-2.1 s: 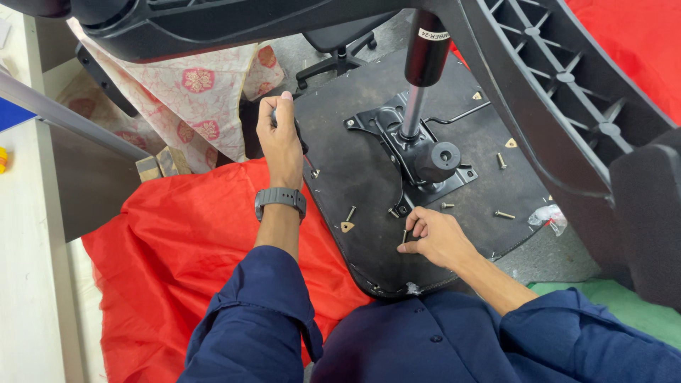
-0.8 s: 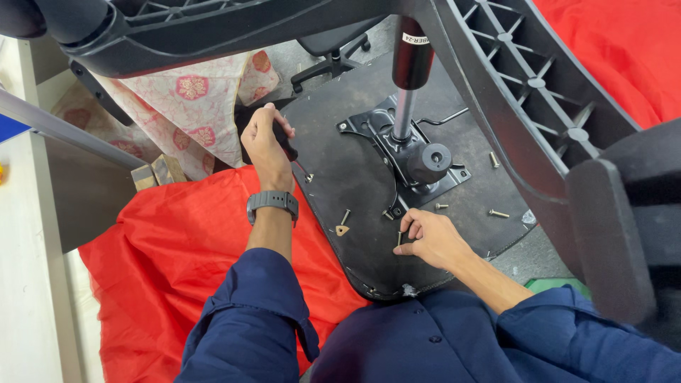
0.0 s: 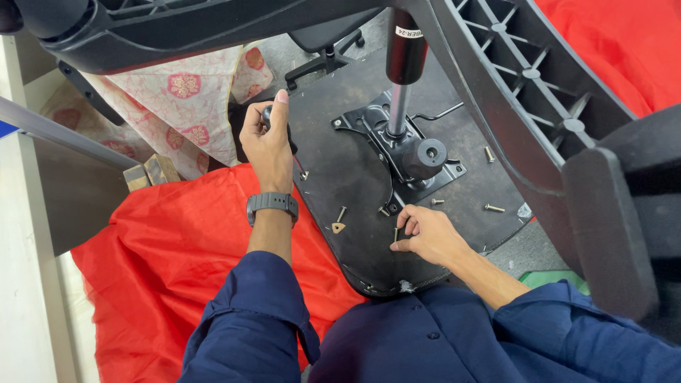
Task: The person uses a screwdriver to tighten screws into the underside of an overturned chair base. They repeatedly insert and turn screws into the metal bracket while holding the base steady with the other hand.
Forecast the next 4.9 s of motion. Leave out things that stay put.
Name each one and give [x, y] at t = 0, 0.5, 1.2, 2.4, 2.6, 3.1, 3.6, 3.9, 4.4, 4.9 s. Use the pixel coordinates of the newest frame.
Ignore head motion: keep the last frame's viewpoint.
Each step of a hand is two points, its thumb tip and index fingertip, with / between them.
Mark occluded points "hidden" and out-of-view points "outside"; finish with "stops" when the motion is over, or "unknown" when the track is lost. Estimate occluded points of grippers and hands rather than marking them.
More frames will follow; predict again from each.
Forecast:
left hand: [280, 94]/[281, 115] [265, 98]/[282, 127] [263, 101]/[268, 120] [266, 103]/[282, 125] [267, 105]/[282, 126] [269, 104]/[283, 127] [270, 104]/[285, 127] [270, 105]/[284, 127] [271, 106]/[286, 128] [269, 99]/[275, 115]

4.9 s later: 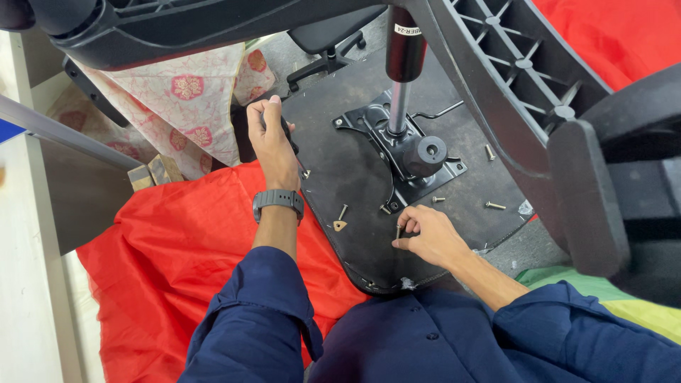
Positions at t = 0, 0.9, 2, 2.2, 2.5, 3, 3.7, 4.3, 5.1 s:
left hand: [271, 98]/[276, 114] [272, 95]/[286, 107] [263, 94]/[271, 110] [263, 92]/[281, 104] [256, 96]/[279, 115] [266, 97]/[280, 124] [277, 97]/[285, 118] [282, 97]/[285, 112] [287, 99]/[287, 113]

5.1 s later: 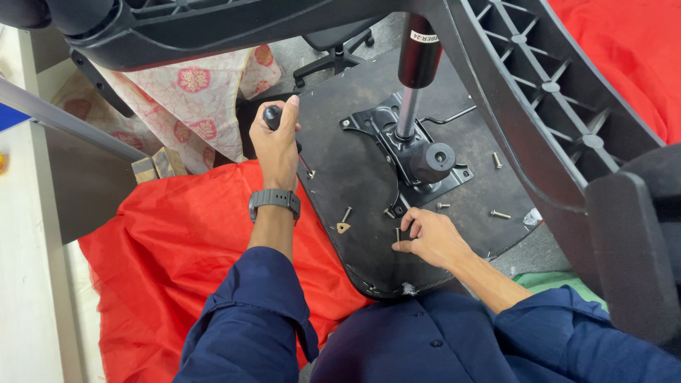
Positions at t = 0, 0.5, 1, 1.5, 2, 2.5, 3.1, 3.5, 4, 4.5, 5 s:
black-handled screwdriver: [295, 143] [298, 141] [291, 139] [290, 136] [296, 143] [290, 138] [293, 144] [296, 141] [291, 158] [298, 131] [300, 118]
left hand: [293, 99]/[292, 113] [300, 98]/[296, 112] [256, 95]/[285, 119] [260, 90]/[280, 107] [262, 87]/[287, 123] [266, 83]/[277, 112] [271, 87]/[285, 127] [286, 97]/[285, 111] [263, 110]/[280, 147] [289, 75]/[288, 109] [286, 82]/[270, 74]

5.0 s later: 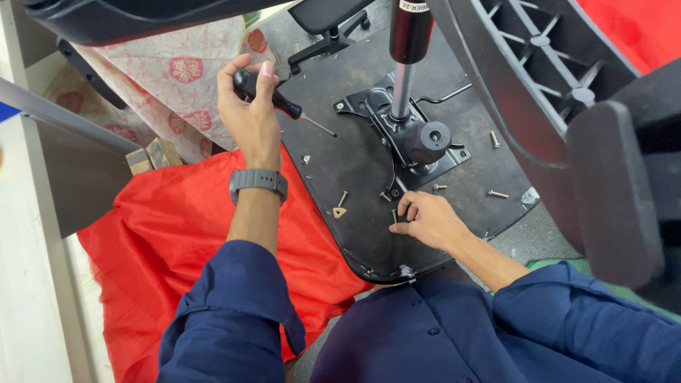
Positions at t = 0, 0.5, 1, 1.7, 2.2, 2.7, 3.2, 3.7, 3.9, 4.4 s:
black-handled screwdriver: [285, 104] [307, 77] [311, 79] [297, 87] [298, 88] [306, 85] [314, 81] [302, 109] [304, 103] [305, 103]
left hand: [268, 67]/[251, 60] [300, 39]/[285, 42] [310, 47]/[293, 51] [289, 56]/[274, 63] [292, 58]/[276, 63] [304, 77]/[291, 46] [302, 35]/[303, 52] [275, 76]/[274, 108] [280, 58]/[295, 94] [304, 83]/[291, 109]

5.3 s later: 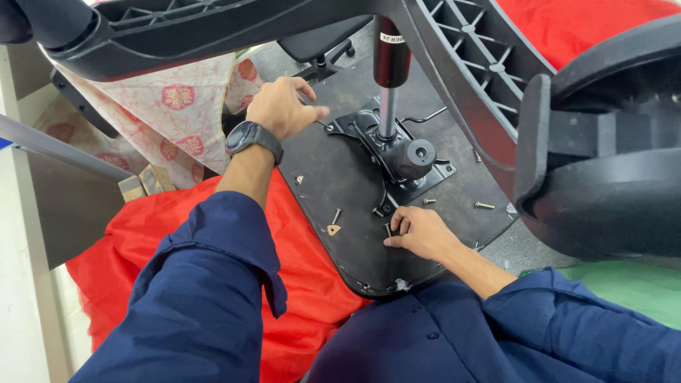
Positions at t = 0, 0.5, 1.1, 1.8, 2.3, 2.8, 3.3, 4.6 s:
black-handled screwdriver: [308, 109] [306, 114] [316, 104] [322, 106] [303, 111] [303, 112] [308, 122] hidden
left hand: [322, 112]/[311, 100] [303, 100]/[284, 101] [313, 108]/[322, 90] [325, 82]/[328, 55] [283, 120]/[317, 87] [301, 99]/[297, 64] [306, 103]/[290, 112] [322, 96]/[324, 77]

